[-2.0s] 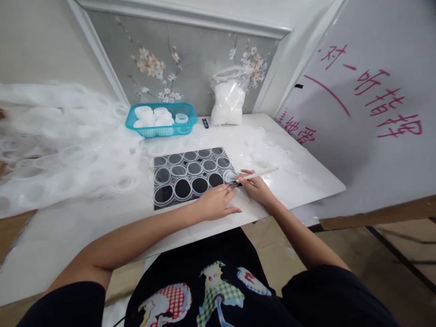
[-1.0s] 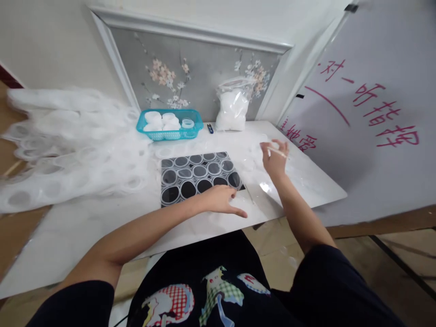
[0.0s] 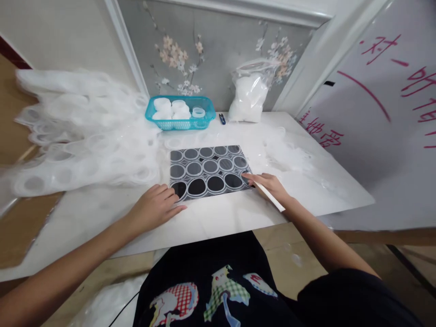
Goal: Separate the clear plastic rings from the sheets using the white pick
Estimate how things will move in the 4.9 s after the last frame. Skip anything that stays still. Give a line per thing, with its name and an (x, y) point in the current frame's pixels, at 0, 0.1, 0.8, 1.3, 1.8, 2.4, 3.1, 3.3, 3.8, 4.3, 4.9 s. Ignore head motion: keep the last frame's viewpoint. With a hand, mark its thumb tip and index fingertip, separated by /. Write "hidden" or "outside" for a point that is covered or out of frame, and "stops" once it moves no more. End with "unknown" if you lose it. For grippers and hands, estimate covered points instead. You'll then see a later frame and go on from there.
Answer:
white pick tool: (268, 195) (270, 194) (191, 160) (193, 164) (191, 188) (212, 165) (204, 181) (218, 147) (237, 146) (228, 157) (226, 159)
translucent plastic disc: (194, 169) (194, 169) (194, 169) (194, 169) (194, 169) (194, 169) (192, 171) (198, 157) (212, 154) hidden hidden
left hand: (185, 207)/(177, 204) (182, 210)/(175, 207) (174, 203)/(175, 193) (175, 203)/(174, 194) (175, 218)/(175, 193) (187, 211)/(191, 187) (184, 221)/(189, 188) (186, 213)/(189, 189) (193, 168)/(198, 155) (196, 163)/(196, 165) (186, 152)/(186, 157)
right hand: (254, 181)/(242, 177) (256, 181)/(245, 176) (174, 170)/(177, 178) (174, 174)/(181, 183) (181, 171)/(178, 174) (193, 171)/(194, 177) (196, 169)/(194, 172) (206, 147)/(205, 151) (222, 145)/(219, 153) (211, 161)/(209, 162) (209, 161)/(208, 164)

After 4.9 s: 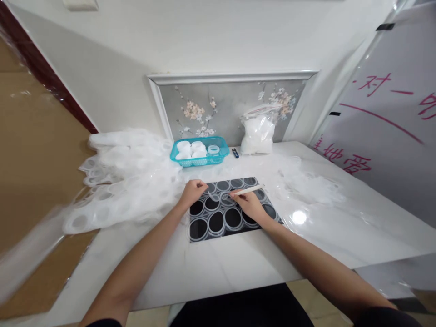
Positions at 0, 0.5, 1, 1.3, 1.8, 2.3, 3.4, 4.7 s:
white pick tool: (247, 191) (246, 191) (237, 200) (235, 214) (235, 214) (237, 214) (253, 188) (246, 192)
left hand: (208, 185)/(207, 190) (222, 203)/(216, 201) (216, 194)/(213, 198) (211, 192)/(210, 195) (208, 192)/(208, 195) (203, 191)/(203, 194) (224, 192)/(223, 195) (219, 213)/(226, 218)
right hand: (231, 193)/(229, 196) (230, 195)/(228, 196) (226, 194)/(219, 194) (220, 205)/(214, 201) (221, 205)/(214, 200) (221, 204)/(216, 201) (239, 187)/(231, 188) (232, 197)/(232, 201)

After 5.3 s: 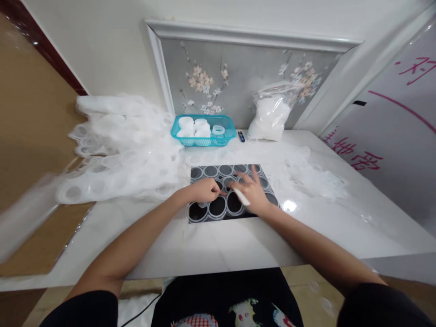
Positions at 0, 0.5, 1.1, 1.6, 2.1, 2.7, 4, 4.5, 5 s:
white pick tool: (240, 194) (268, 184) (264, 183) (264, 183) (264, 183) (272, 171) (276, 188) (285, 164) (282, 172)
clear plastic rings: hidden hidden hidden hidden hidden hidden (259, 179) (259, 171) (249, 186)
translucent plastic disc: hidden (244, 182) (244, 182) (244, 182) (244, 182) (257, 170) hidden hidden hidden
left hand: (213, 195)/(208, 197) (235, 207)/(234, 213) (234, 206)/(235, 214) (234, 207)/(234, 216) (234, 206)/(234, 216) (232, 207)/(230, 215) (254, 205)/(254, 204) (253, 177)/(256, 184) (250, 181)/(250, 180)
right hand: (238, 181)/(230, 181) (250, 185)/(245, 186) (251, 183)/(245, 185) (252, 184)/(247, 187) (251, 184)/(246, 188) (265, 169)/(256, 167) (263, 186)/(256, 187) (278, 158)/(270, 165) (266, 175)/(256, 177)

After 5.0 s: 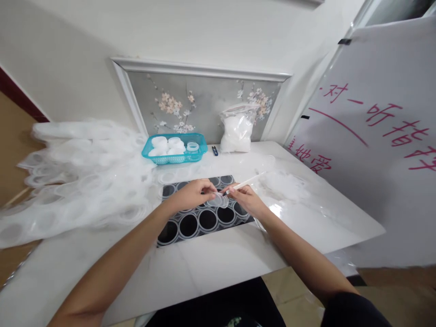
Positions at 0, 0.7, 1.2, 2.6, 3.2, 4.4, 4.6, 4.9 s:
white pick tool: (244, 183) (245, 178) (243, 177) (239, 177) (232, 188) (228, 177) stops
clear plastic rings: (218, 200) (221, 207) (220, 207) (215, 210) stops
left hand: (217, 196)/(219, 194) (219, 201)/(218, 203) (217, 203)/(216, 204) (213, 204)/(213, 205) stops
right hand: (230, 188)/(223, 191) (227, 179)/(226, 183) (227, 180)/(225, 182) (227, 177)/(224, 182) (229, 180)/(224, 180) (212, 182)/(211, 185) stops

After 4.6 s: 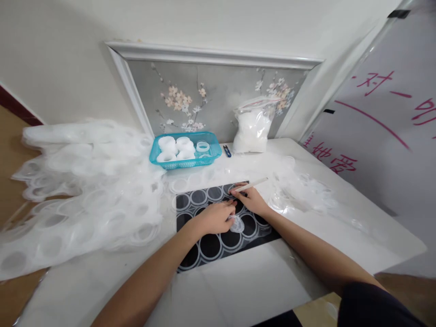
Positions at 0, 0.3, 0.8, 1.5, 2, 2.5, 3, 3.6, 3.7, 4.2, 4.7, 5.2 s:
white pick tool: (250, 185) (252, 186) (255, 170) (234, 186) (259, 186) (234, 188) (225, 212) (215, 195) (218, 191) (214, 207) (217, 175) (218, 192)
clear plastic rings: (236, 223) (237, 222) (236, 224) (220, 231) (218, 229) (218, 229) (218, 231) (219, 235) (216, 232) (212, 234) (209, 242) (205, 241)
left hand: (234, 219)/(233, 219) (235, 219)/(233, 220) (233, 220)/(233, 219) (219, 227)/(219, 221) (214, 226)/(216, 215) (214, 227)/(215, 214) (213, 227)/(216, 219) (209, 231)/(213, 221) (206, 230)/(208, 222) (203, 231)/(206, 221) (199, 238)/(204, 228) (196, 236)/(199, 232)
right hand: (233, 191)/(229, 194) (234, 191)/(230, 194) (252, 175)/(245, 174) (220, 190)/(216, 193) (236, 180)/(231, 179) (218, 196)/(216, 198) (220, 205)/(212, 204) (199, 202)/(197, 205) (200, 203)/(198, 206) (202, 209)/(197, 210) (204, 187)/(203, 190) (199, 203)/(199, 204)

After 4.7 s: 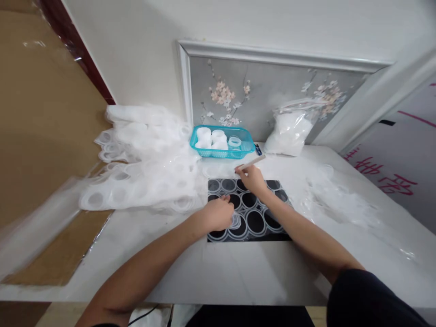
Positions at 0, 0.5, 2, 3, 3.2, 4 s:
white pick tool: (250, 163) (250, 179) (250, 155) (231, 180) (231, 187) (277, 180)
clear plastic rings: (235, 221) (233, 218) (233, 222) (235, 225) (234, 225) (249, 197)
left hand: (227, 215)/(231, 208) (226, 212)/(227, 210) (227, 217)/(228, 209) (229, 217)/(228, 212) (227, 218)/(228, 216) (245, 199)/(243, 202)
right hand: (236, 173)/(234, 176) (230, 186)/(229, 188) (242, 163)/(237, 163) (215, 189)/(212, 190) (214, 192)/(210, 193) (258, 189)/(252, 191)

